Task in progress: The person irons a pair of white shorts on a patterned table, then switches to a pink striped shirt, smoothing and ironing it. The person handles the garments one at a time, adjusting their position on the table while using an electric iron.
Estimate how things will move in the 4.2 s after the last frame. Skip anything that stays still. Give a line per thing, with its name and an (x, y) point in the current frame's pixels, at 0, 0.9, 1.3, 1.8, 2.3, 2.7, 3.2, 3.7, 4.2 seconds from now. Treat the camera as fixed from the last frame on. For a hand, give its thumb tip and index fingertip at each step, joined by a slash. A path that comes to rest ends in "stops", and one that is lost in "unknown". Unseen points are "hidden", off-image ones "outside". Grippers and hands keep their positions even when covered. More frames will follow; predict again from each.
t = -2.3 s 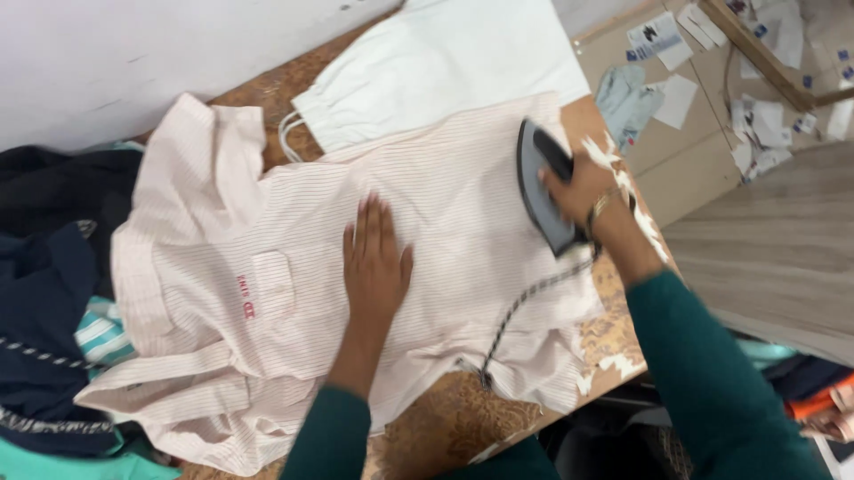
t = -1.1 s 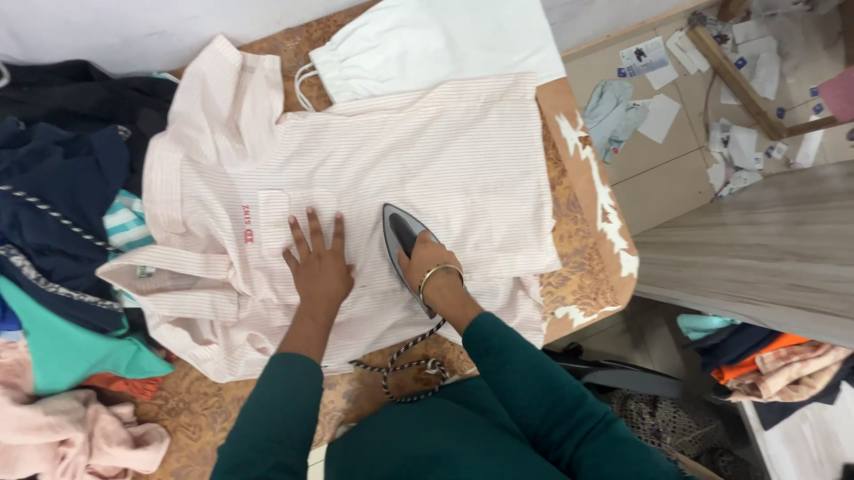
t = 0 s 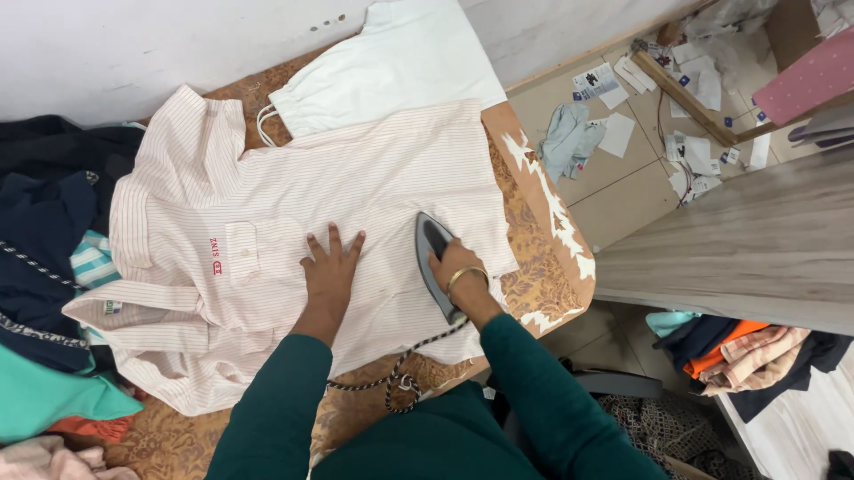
grey electric iron with black handle: (439, 264) (467, 218) (504, 230) (450, 339) (422, 329) (413, 342) (436, 329) (472, 331) (507, 312)
left hand: (338, 271)/(360, 232) (390, 281)/(379, 245) (401, 299)/(386, 259) (374, 408)/(371, 378) (331, 434)/(328, 413) (347, 410)/(345, 390) (382, 363)/(371, 323) (369, 349)/(369, 315) (375, 349)/(371, 311)
right hand: (429, 255)/(452, 255) (459, 205)/(484, 207) (498, 216)/(516, 227) (457, 356)/(456, 325) (431, 337)/(435, 316) (426, 350)/(423, 328) (446, 329)/(448, 314) (467, 333)/(488, 323) (502, 299)/(522, 298)

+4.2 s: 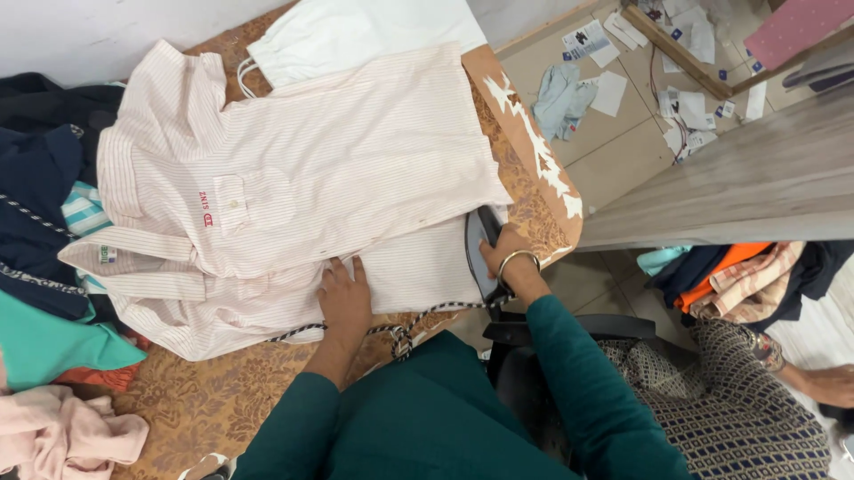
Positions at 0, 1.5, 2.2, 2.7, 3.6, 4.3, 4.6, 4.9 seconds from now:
grey electric iron with black handle: (486, 253) (508, 233) (378, 294) (380, 295) (333, 294) (387, 294) (352, 278) (358, 272)
pink striped shirt: (304, 207) (304, 207) (323, 218) (315, 214) (314, 211) (299, 217) (283, 219) (283, 219)
left hand: (358, 294)/(354, 258) (373, 315)/(354, 274) (263, 301)/(249, 282) (232, 313)/(225, 295) (205, 311)/(194, 291) (266, 331)/(264, 313) (275, 337)/(278, 312) (281, 339)/(282, 306)
right hand: (480, 240)/(500, 240) (506, 229)/(526, 226) (381, 304)/(395, 278) (384, 304)/(396, 283) (344, 314)/(352, 285) (372, 298)/(396, 277) (349, 295)/(359, 262) (353, 283)/(369, 239)

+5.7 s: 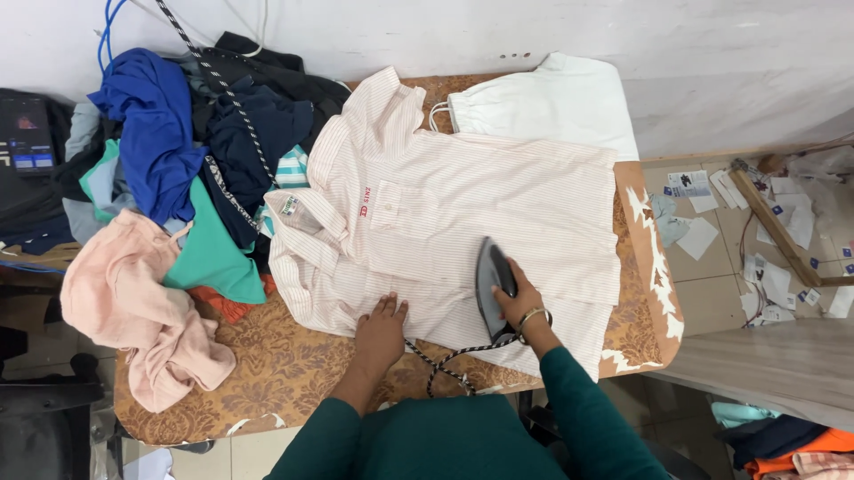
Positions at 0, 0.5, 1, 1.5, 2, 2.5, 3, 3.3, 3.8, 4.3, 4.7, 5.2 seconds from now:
grey electric iron with black handle: (496, 288) (484, 316) (482, 289) (457, 281) (456, 256) (403, 249) (397, 236) (416, 264) (422, 283) (412, 291) (413, 294) (377, 288)
left hand: (393, 330)/(404, 301) (393, 333)/(401, 304) (392, 332)/(400, 302) (396, 335)/(402, 302) (397, 335)/(402, 301) (401, 338)/(403, 303) (401, 339)/(404, 305) (392, 327)/(387, 304) (319, 323)/(312, 314) (296, 260)/(276, 262) (296, 271)/(287, 276) (293, 288)/(293, 284)
right hand: (494, 290)/(510, 257) (488, 327)/(487, 286) (489, 302)/(504, 261) (463, 295)/(455, 254) (457, 265)/(462, 225) (407, 255)/(400, 216) (398, 243)/(394, 200) (419, 269)/(410, 231) (426, 292)/(417, 252) (416, 299)/(411, 260) (417, 304)/(416, 264) (391, 302)/(377, 261)

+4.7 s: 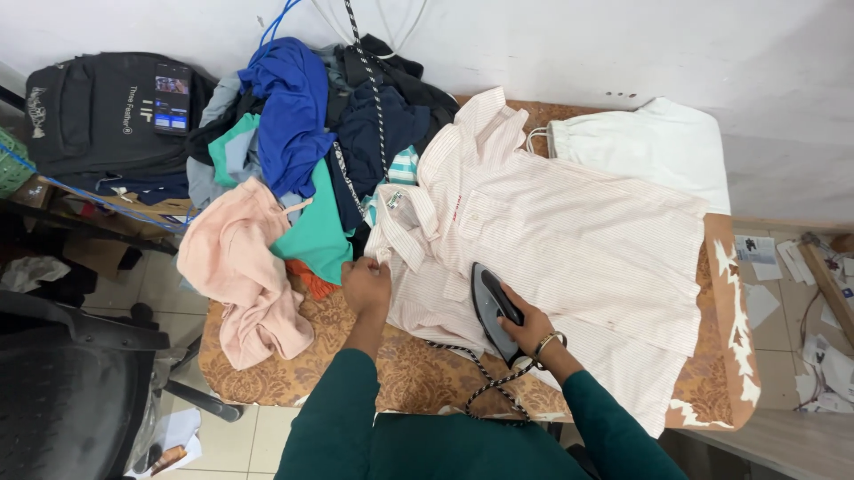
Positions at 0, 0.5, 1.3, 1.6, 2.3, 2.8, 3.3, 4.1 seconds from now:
grey electric iron with black handle: (496, 311) (470, 298) (448, 315) (462, 326) (454, 333) (418, 315) (436, 319) (413, 303)
left hand: (385, 266)/(375, 269) (380, 281)/(378, 277) (399, 313)/(392, 315) (388, 320)/(387, 319) (381, 324)/(381, 321) (386, 324)/(384, 318) stops
right hand: (499, 321)/(503, 282) (481, 314)/(474, 271) (454, 324)/(441, 285) (469, 334)/(452, 296) (456, 341)/(437, 303) (420, 319)/(403, 283) (428, 335)/(414, 297) (411, 314)/(399, 277)

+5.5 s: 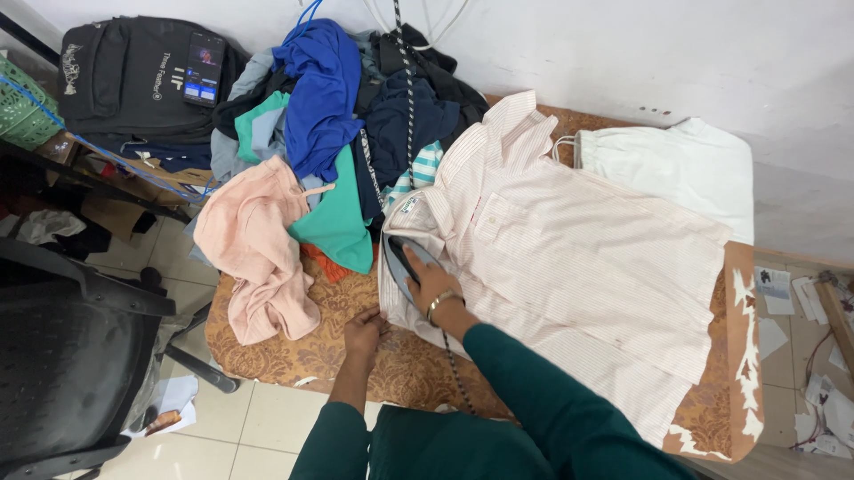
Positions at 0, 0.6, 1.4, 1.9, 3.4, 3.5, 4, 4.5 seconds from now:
grey electric iron with black handle: (412, 271) (441, 303) (440, 290) (437, 280) (500, 305) (513, 313) (500, 325) (577, 360)
pink striped shirt: (543, 267) (542, 266) (534, 255) (528, 251) (528, 259) (528, 261) (538, 263) (543, 261)
left hand: (384, 313)/(383, 308) (377, 310)/(378, 304) (413, 207)/(412, 203) (410, 193)/(406, 191) (413, 293)/(420, 243) (413, 288)/(420, 243) (471, 301)/(474, 256) (471, 286)/(471, 255)
right hand: (407, 280)/(406, 242) (435, 319)/(432, 280) (432, 311)/(444, 274) (435, 275)/(459, 254) (490, 304)/(516, 281) (504, 312)/(532, 290) (494, 330)/(512, 302) (569, 366)/(590, 341)

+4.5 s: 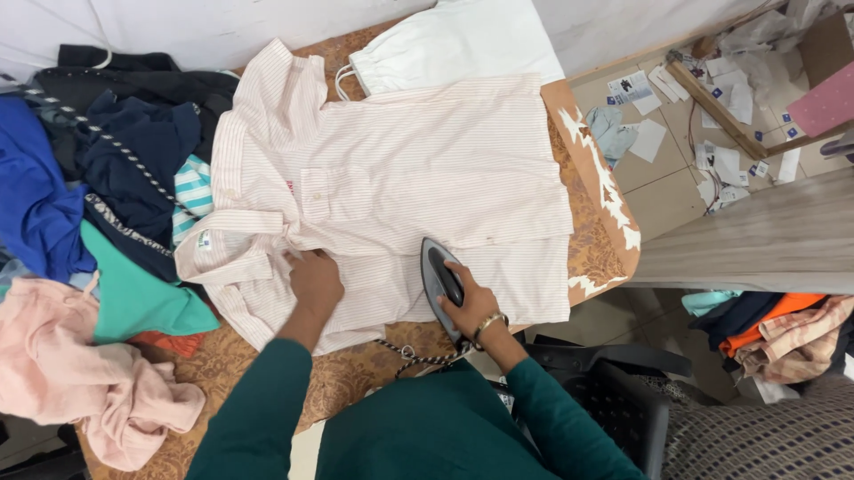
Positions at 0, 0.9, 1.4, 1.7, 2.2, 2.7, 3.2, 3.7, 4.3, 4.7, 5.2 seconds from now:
grey electric iron with black handle: (446, 288) (445, 287) (495, 277) (447, 277) (537, 273) (470, 285) (498, 275) (497, 272) (455, 273) (503, 265) (496, 268)
left hand: (330, 280)/(312, 252) (390, 289)/(394, 221) (395, 294)/(370, 219) (409, 299)/(397, 237) (405, 308)/(386, 238) stops
right hand: (441, 299)/(448, 263) (442, 298)/(449, 262) (491, 276)/(510, 249) (441, 284)/(452, 249) (533, 262)/(554, 237) (466, 290)/(479, 259) (495, 272)/(512, 244) (495, 270)/(512, 240) (453, 280)/(463, 247) (501, 258)/(517, 229) (494, 262)/(512, 232)

